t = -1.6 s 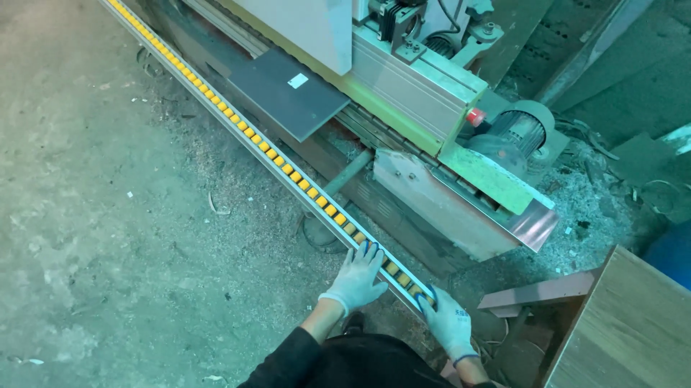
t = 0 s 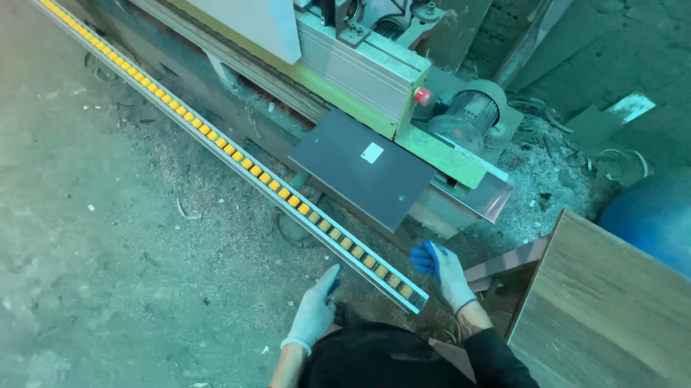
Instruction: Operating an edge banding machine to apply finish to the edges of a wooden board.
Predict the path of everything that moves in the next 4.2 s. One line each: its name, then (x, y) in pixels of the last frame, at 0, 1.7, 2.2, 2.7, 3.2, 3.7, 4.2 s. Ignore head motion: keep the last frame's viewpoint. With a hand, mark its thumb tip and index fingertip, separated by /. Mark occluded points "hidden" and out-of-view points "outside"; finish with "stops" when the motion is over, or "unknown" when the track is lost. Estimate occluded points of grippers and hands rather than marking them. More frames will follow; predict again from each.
dark grey square board with white label: (362, 168) hidden outside outside outside outside outside
left hand: (330, 306)/(338, 268) (44, 381)/(60, 360) outside outside outside outside outside

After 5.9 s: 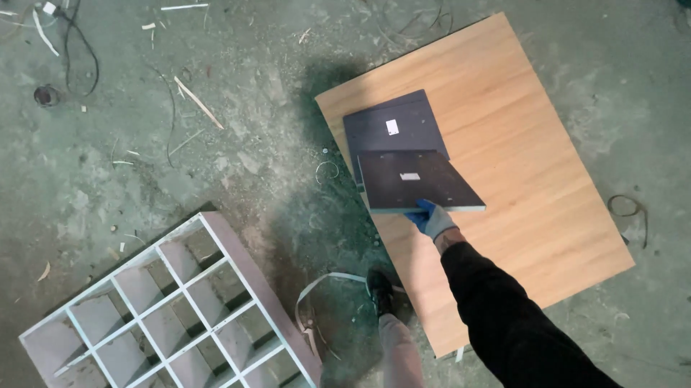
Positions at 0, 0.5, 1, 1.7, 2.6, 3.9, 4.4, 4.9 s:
dark grey square board with white label: (416, 181) (397, 144) stops
right hand: (418, 195)/(415, 200) (407, 179)/(405, 185) (308, 361)/(303, 359) outside outside outside outside outside

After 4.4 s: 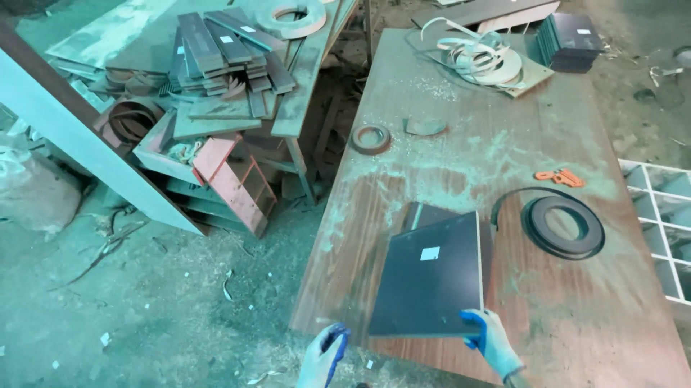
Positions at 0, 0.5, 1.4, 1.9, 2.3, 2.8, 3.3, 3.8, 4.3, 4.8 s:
dark grey square board with white label: (430, 278) outside hidden hidden hidden hidden hidden hidden hidden hidden
left hand: (344, 335)/(344, 325) (478, 355)/(487, 349) outside unknown
right hand: (466, 309)/(462, 313) outside unknown

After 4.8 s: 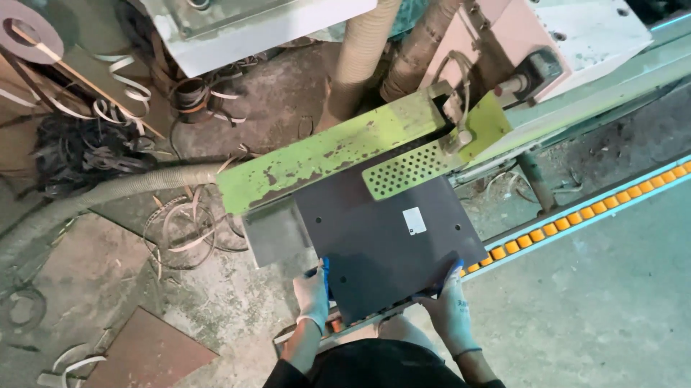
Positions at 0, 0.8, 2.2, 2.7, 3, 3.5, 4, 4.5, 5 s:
dark grey square board with white label: (389, 239) (464, 204) hidden hidden hidden hidden hidden hidden hidden
left hand: (322, 259)/(330, 276) (382, 218)/(386, 229) outside outside outside outside outside outside outside
right hand: (412, 296)/(460, 257) (484, 261)/(527, 237) outside outside outside outside outside outside outside

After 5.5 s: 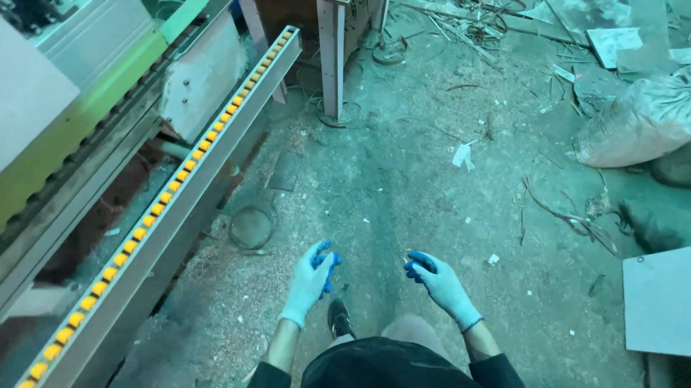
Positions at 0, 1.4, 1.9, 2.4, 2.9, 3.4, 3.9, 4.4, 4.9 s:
left hand: (334, 255)/(332, 245) (311, 83)/(291, 69) (310, 76)/(294, 70) (322, 57)/(302, 58) (321, 65)/(298, 65) (301, 94)/(274, 93) (301, 94)/(275, 94) (276, 138)/(249, 147) (320, 73)/(299, 71)
right hand: (412, 263)/(409, 252) (356, 37)/(354, 40) (329, 17)/(326, 19) (321, 22)/(315, 30) (320, 39)/(306, 44) (318, 59)/(307, 53) (311, 78)/(301, 68) (314, 42)/(295, 36) (297, 51)/(278, 50)

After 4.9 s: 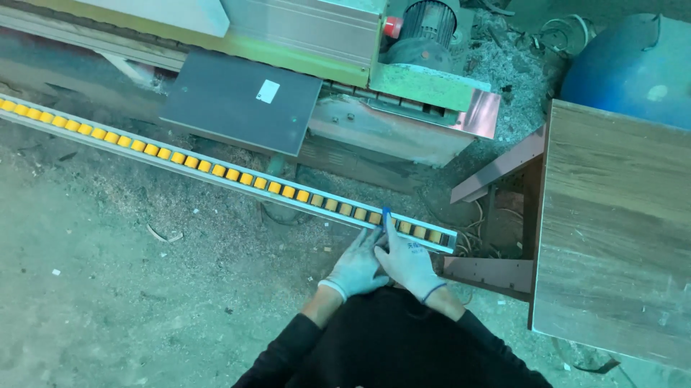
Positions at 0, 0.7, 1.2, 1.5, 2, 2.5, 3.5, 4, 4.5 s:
dark grey square board with white label: (243, 101) (243, 101) (243, 101) (243, 101) (243, 101) (401, 139) (334, 268) (95, 258) outside
left hand: (385, 277)/(386, 245) (375, 254)/(390, 232) (136, 176)/(93, 199) (362, 239)/(348, 212) (466, 213)/(461, 145) (387, 266)/(369, 222) outside (45, 367)/(66, 345) outside
right hand: (380, 248)/(391, 215) (435, 254)/(470, 232) (425, 254)/(449, 228) (431, 238)/(458, 218) (433, 252)/(442, 236) (454, 166)/(445, 164) (405, 258)/(400, 247) unknown

